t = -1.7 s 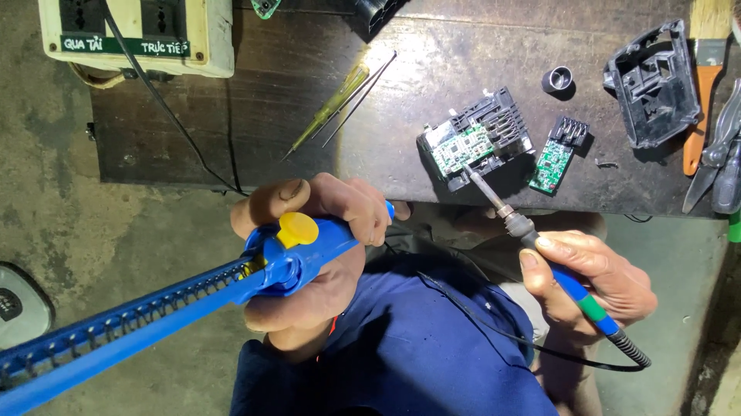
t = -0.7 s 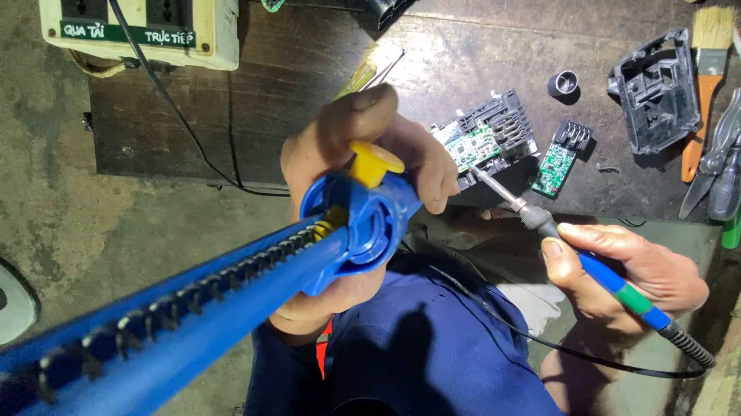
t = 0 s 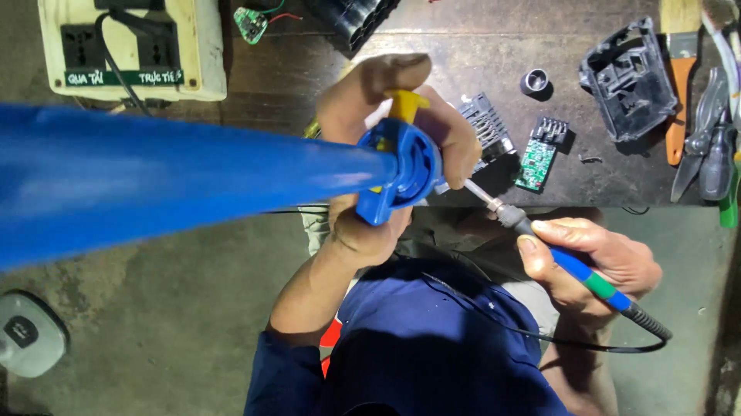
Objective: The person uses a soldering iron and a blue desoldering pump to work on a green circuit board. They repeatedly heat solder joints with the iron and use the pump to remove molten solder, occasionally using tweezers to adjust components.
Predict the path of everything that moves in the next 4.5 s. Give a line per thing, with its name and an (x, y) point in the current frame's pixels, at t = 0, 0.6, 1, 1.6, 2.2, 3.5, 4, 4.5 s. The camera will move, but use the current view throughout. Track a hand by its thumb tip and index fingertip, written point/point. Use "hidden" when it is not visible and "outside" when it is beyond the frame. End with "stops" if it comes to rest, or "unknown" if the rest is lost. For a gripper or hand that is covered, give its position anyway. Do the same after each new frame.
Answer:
blue soldering iron: (559, 255) (557, 255) (560, 255) (556, 256) (558, 259) (661, 308) (641, 287) (567, 277)
blue and yellow desoldering pump: (396, 165) (491, 91) (467, 85) (459, 120) (465, 134) (324, 251) (325, 251) (301, 309)
left hand: (362, 235)/(430, 72) (452, 130)/(521, 49) (428, 120)/(504, 19) (418, 171)/(492, 63) (426, 183)/(496, 76) (357, 251)/(331, 271) (359, 251)/(333, 265) (274, 327)/(323, 278)
right hand: (525, 228)/(541, 227) (517, 238)/(535, 230) (516, 239)/(534, 229) (507, 239)/(536, 238) (513, 234)/(535, 237) (653, 275)/(627, 292) (641, 314)/(662, 302) (542, 256)/(563, 243)

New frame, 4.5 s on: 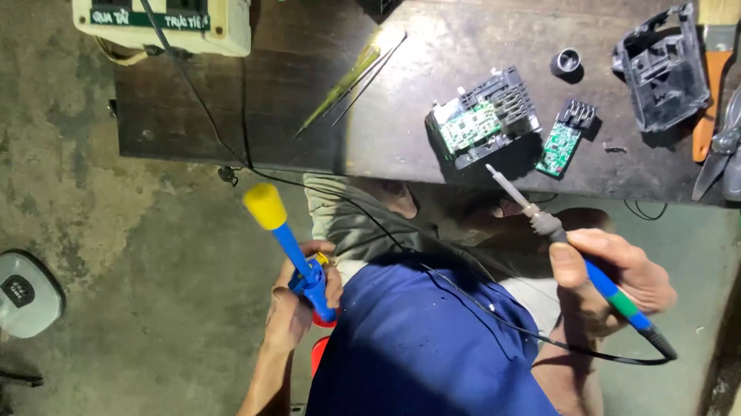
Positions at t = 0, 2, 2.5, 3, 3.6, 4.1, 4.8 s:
blue soldering iron: (585, 267) (566, 242) (569, 234) (572, 236) (570, 235) (570, 236) (636, 283)
blue and yellow desoldering pump: (308, 277) (361, 136) (488, 6) outside outside outside (280, 91)
left hand: (280, 291)/(332, 250) (299, 173)/(409, 96) (426, 46)/outside (477, 16)/outside (496, 9)/outside (504, 31)/outside (192, 149)/(326, 44)
right hand: (560, 244)/(583, 232) (561, 212)/(591, 242) (545, 202)/(561, 214) (542, 208)/(560, 204) (542, 212)/(558, 208) (539, 209)/(556, 207) (616, 245)/(622, 256)

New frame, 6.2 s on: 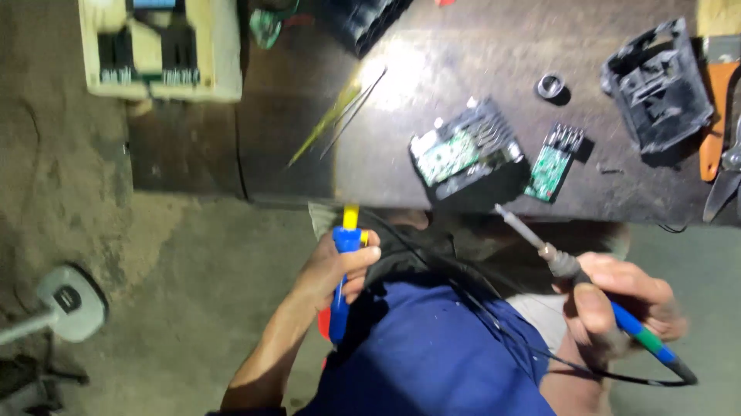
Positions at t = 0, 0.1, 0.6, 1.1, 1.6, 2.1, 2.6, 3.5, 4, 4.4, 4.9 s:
blue soldering iron: (600, 300) (601, 314) (574, 296) (551, 272) (554, 270) (551, 271) (552, 271) (528, 287) (532, 287) (552, 283) (539, 281)
blue and yellow desoldering pump: (346, 244) (347, 251) (343, 314) (339, 288) (336, 284) (340, 280) (342, 279) (345, 275) (342, 276) stops
left hand: (378, 259)/(373, 251) (377, 261)/(374, 253) (368, 321)/(367, 321) (378, 290)/(373, 287) (373, 286)/(370, 283) (376, 282)/(375, 277) (378, 280)/(376, 276) (379, 277)/(379, 270) (377, 278)/(376, 272) stops
right hand: (584, 287)/(600, 287) (584, 301)/(604, 297) (553, 278)/(575, 274) (526, 249)/(544, 251) (532, 250)/(552, 250) (530, 249)/(550, 252) (532, 248)/(552, 250) (501, 262)/(523, 257) (507, 255)/(528, 255) (535, 259)/(547, 264) (525, 250)/(534, 264)

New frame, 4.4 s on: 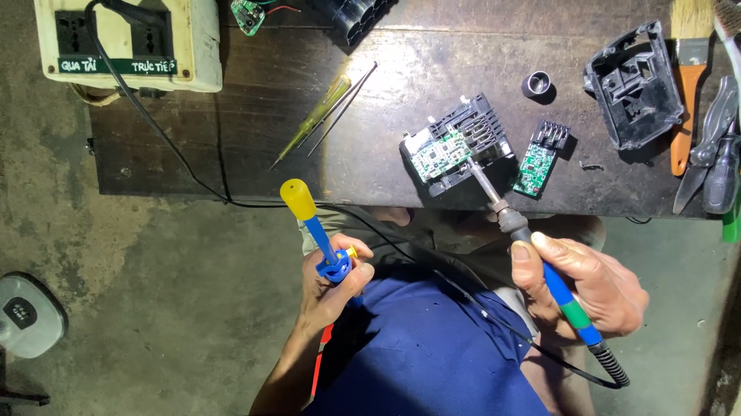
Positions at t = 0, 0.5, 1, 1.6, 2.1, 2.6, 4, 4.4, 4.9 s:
blue soldering iron: (543, 267) (537, 265) (537, 266) (536, 265) (545, 262) (560, 256) (578, 237) stops
blue and yellow desoldering pump: (335, 266) (332, 267) (333, 267) (333, 265) (333, 265) (334, 266) (416, 143) (504, 62) (511, 35)
left hand: (370, 266)/(369, 259) (368, 268)/(366, 261) (368, 268)/(368, 262) (369, 267)/(368, 261) (368, 267)/(367, 260) (368, 267)/(367, 261) (351, 195)/(473, 81) (450, 115)/(541, 42) (461, 79)/outside
right hand: (526, 244)/(539, 249) (523, 234)/(532, 248) (522, 233)/(532, 248) (522, 232)/(528, 246) (538, 246)/(522, 256) (581, 214)/(571, 226) (548, 212)/(562, 208) (543, 220)/(562, 209) (544, 222)/(560, 215)

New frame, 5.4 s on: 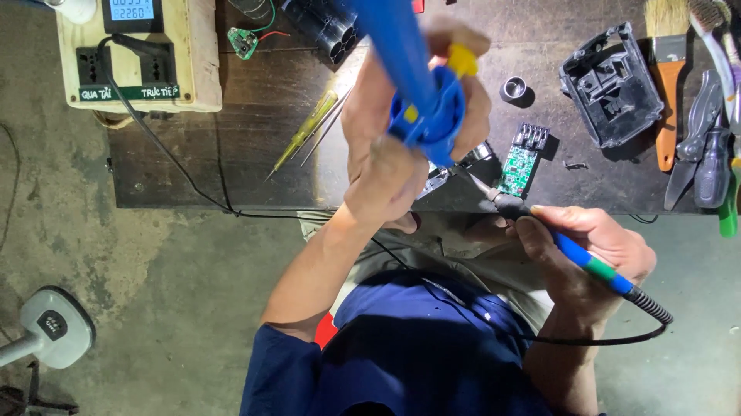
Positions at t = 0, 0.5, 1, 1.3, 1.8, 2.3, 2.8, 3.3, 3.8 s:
blue soldering iron: (553, 237) (554, 237) (554, 237) (553, 237) (647, 300) (632, 275) (614, 270) (612, 261) (606, 252)
blue and yellow desoldering pump: (425, 104) (407, 106) (409, 146) (415, 144) (164, 269) (310, 297) (331, 129) (353, 115) (351, 113)
left hand: (388, 139)/(467, 45) (363, 145)/(443, 51) (372, 199)/(439, 94) (373, 206)/(445, 94) (141, 287)/(209, 225) (320, 303)/(319, 272) (340, 156)/(316, 108) (354, 142)/(334, 90) (342, 156)/(326, 120)
right hand: (524, 216)/(542, 206) (524, 212)/(539, 207) (512, 202)/(538, 220) (510, 210)/(539, 217) (629, 272)/(630, 287) (662, 297)/(641, 272) (643, 284)/(622, 262) (629, 269)/(621, 255) (615, 257)/(613, 244)

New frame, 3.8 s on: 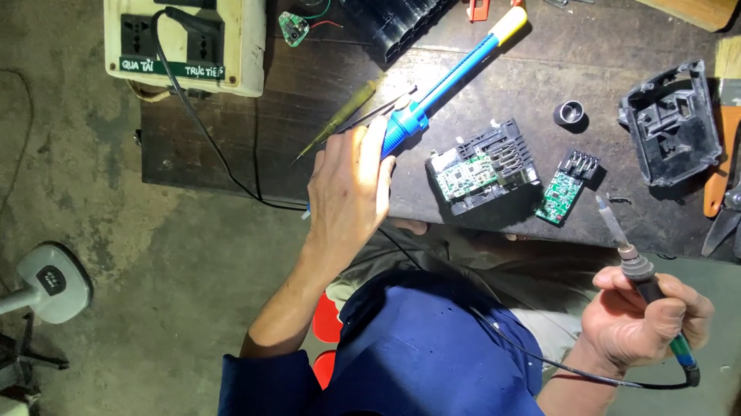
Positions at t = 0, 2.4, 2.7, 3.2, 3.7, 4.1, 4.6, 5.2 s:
blue and yellow desoldering pump: (409, 119) (417, 102) stops
right hand: (663, 302)/(658, 285) (670, 301)/(655, 299) (668, 301)/(656, 295) (668, 299)/(658, 295) (670, 294)/(659, 291) (673, 297)/(661, 290) (656, 307)/(654, 295) (649, 298)/(643, 286)

